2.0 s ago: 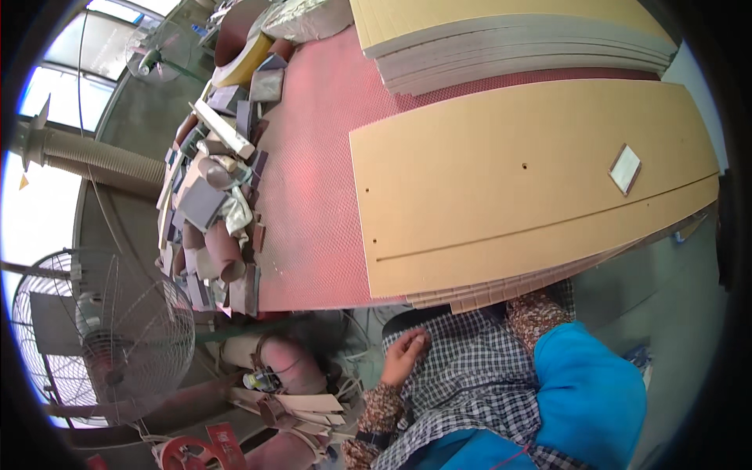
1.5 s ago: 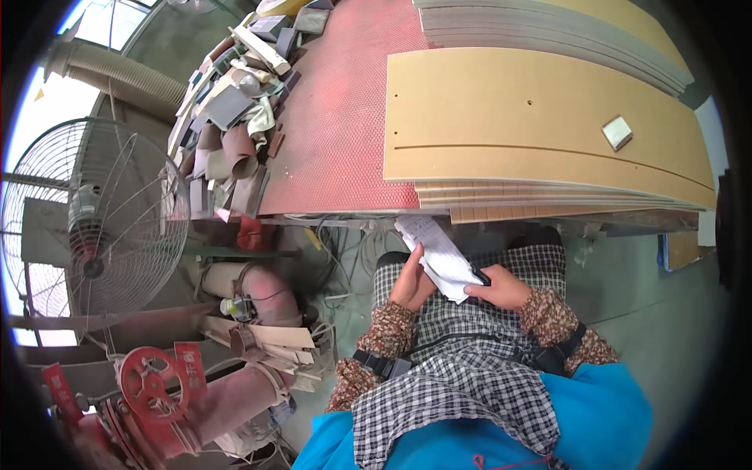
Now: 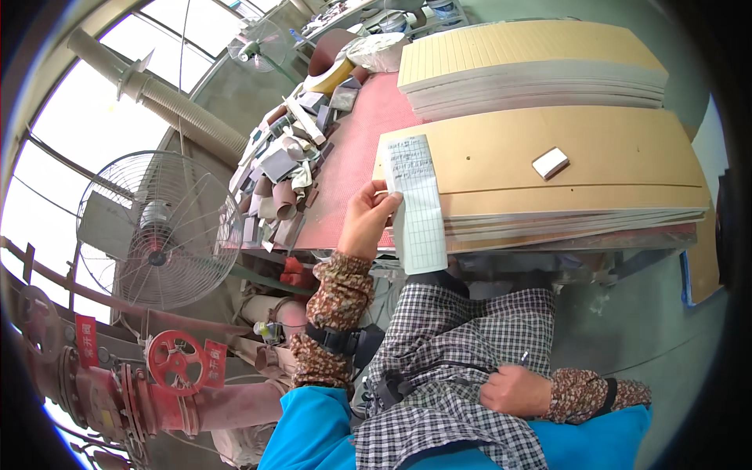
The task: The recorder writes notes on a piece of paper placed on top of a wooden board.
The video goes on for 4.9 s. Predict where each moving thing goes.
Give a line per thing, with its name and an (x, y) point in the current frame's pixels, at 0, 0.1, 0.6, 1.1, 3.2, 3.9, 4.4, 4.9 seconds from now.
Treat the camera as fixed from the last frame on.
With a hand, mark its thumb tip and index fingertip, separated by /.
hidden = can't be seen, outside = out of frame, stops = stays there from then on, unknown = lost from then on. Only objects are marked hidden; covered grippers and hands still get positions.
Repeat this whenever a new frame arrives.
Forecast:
folded white gridded paper: (416, 204) (423, 192) (440, 195) (435, 194) (436, 195) (436, 195) (442, 191) (431, 175)
black and clear pen: (524, 358) (536, 362) (543, 294) (478, 178) (486, 176) (482, 176) (479, 180) (475, 181)
left hand: (400, 195)/(397, 188) (406, 184)/(401, 174) (423, 196)/(422, 179) (447, 222)/(435, 190) (441, 222)/(434, 191) (445, 235)/(435, 192) (444, 267)/(442, 199) (441, 238)/(436, 184)
right hand: (492, 401)/(498, 399) (495, 404)/(501, 402) (522, 286)/(529, 273) (466, 158)/(461, 171) (470, 159)/(469, 164) (465, 159)/(466, 163) (463, 163)/(464, 168) (456, 166)/(460, 169)

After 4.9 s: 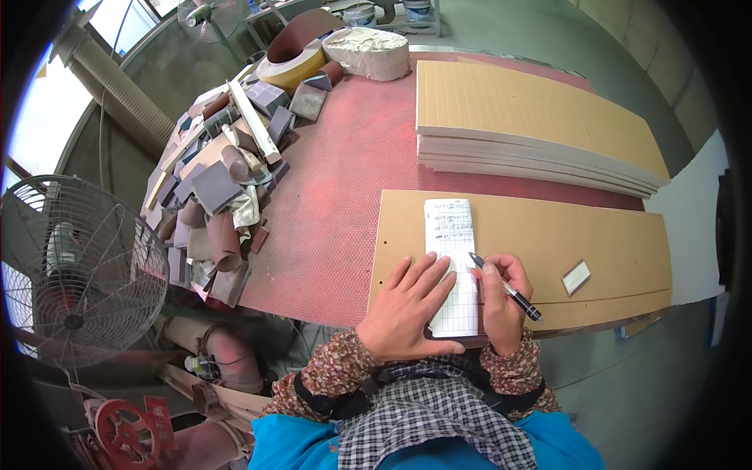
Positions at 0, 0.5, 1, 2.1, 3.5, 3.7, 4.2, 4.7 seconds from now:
black and clear pen: (505, 287) (505, 284) (503, 283) (497, 273) (496, 274) (495, 274) (493, 274) (486, 273)
left hand: (456, 341)/(453, 276) (448, 286)/(450, 255) (446, 288)/(452, 255) (447, 291)/(451, 256) (446, 291)/(450, 258) stops
right hand: (488, 266)/(485, 263) (484, 266)/(484, 263) (482, 268)/(483, 261) (473, 257)/(470, 253) (466, 256)/(473, 253) unknown

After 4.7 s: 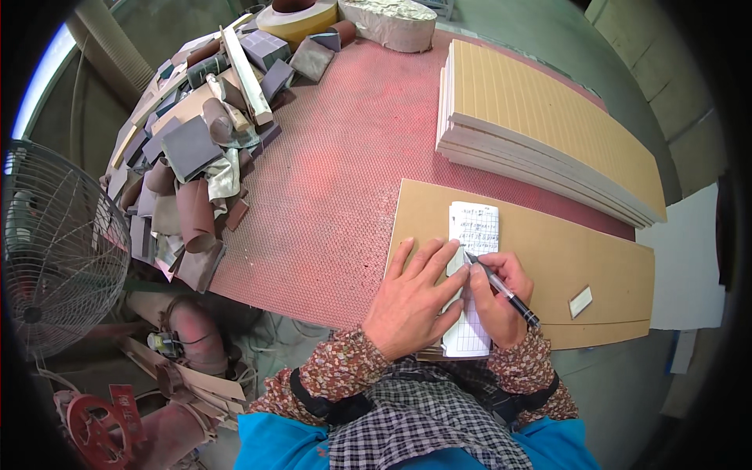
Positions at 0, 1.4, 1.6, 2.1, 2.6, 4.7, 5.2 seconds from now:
black and clear pen: (502, 288) (499, 287) (498, 288) (497, 288) (501, 289) (526, 291) (523, 289)
right hand: (475, 268)/(480, 263) (472, 269)/(476, 263) (469, 269)/(476, 263) (468, 271)/(475, 265) (474, 268)/(479, 266) (502, 265)/(507, 267) (501, 263)/(506, 265)

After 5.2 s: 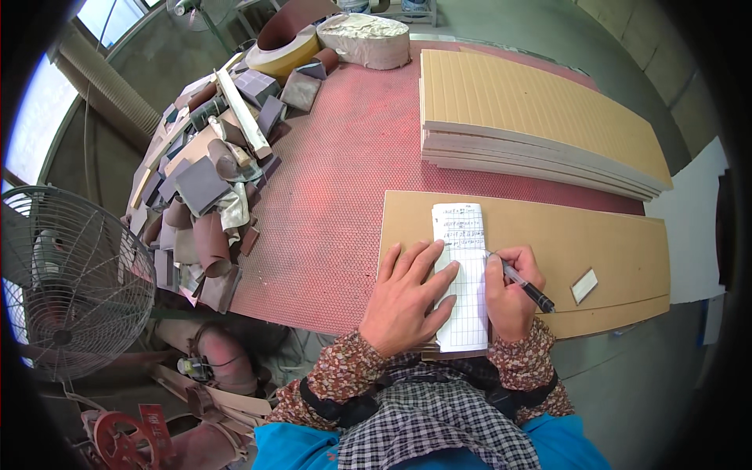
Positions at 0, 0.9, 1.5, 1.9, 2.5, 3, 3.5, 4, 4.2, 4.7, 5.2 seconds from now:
black and clear pen: (519, 281) (519, 280) (526, 279) (559, 270) (555, 233) stops
right hand: (493, 257)/(500, 259) (493, 256)/(499, 258) (495, 263)/(499, 263) (526, 257)/(527, 254) (528, 223)/(525, 215) stops

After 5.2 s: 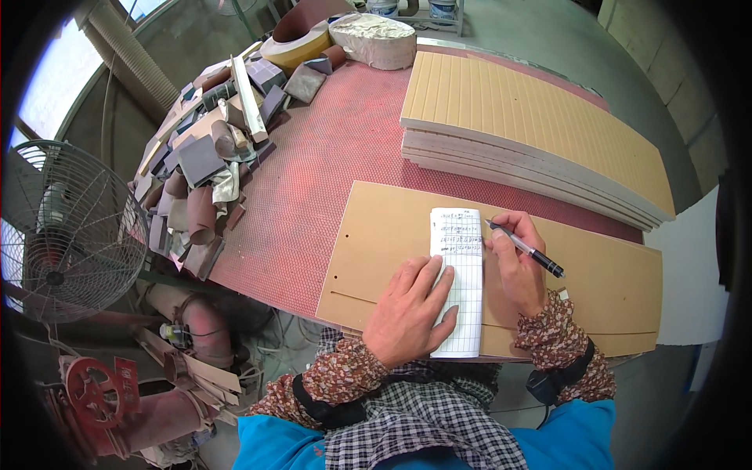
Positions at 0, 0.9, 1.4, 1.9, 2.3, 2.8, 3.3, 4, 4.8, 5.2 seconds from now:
black and clear pen: (524, 247) (527, 251) (489, 290) (489, 293) (488, 293) (487, 293) (490, 293) (510, 290) (509, 286) (509, 284)
right hand: (497, 231)/(495, 223) (500, 232)/(498, 224) (460, 277)/(465, 264) (458, 278)/(464, 267) (457, 278)/(465, 267) (456, 277)/(465, 267) (459, 277)/(468, 267) (468, 274)/(475, 273) unknown

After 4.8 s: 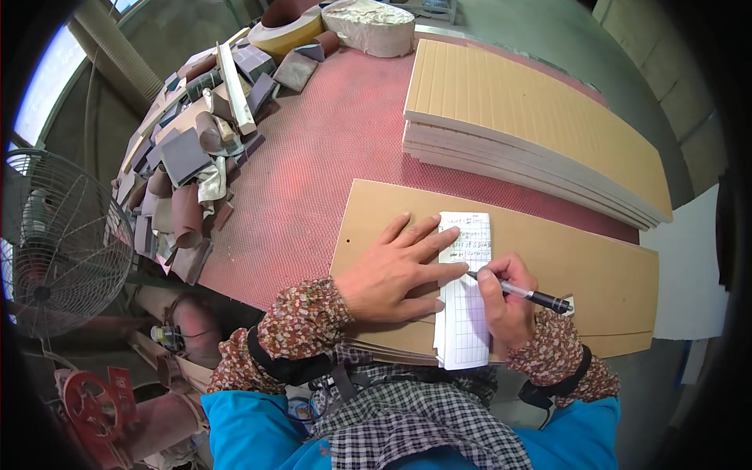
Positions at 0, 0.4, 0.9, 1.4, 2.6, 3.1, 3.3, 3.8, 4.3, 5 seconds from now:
black and clear pen: (517, 291) (517, 289) (511, 292) (502, 295) hidden (502, 299) (501, 298) (501, 297) (500, 297) hidden
left hand: (439, 303)/(465, 267) (439, 305)/(463, 274) (440, 307)/(462, 276) (439, 308)/(455, 279) unknown

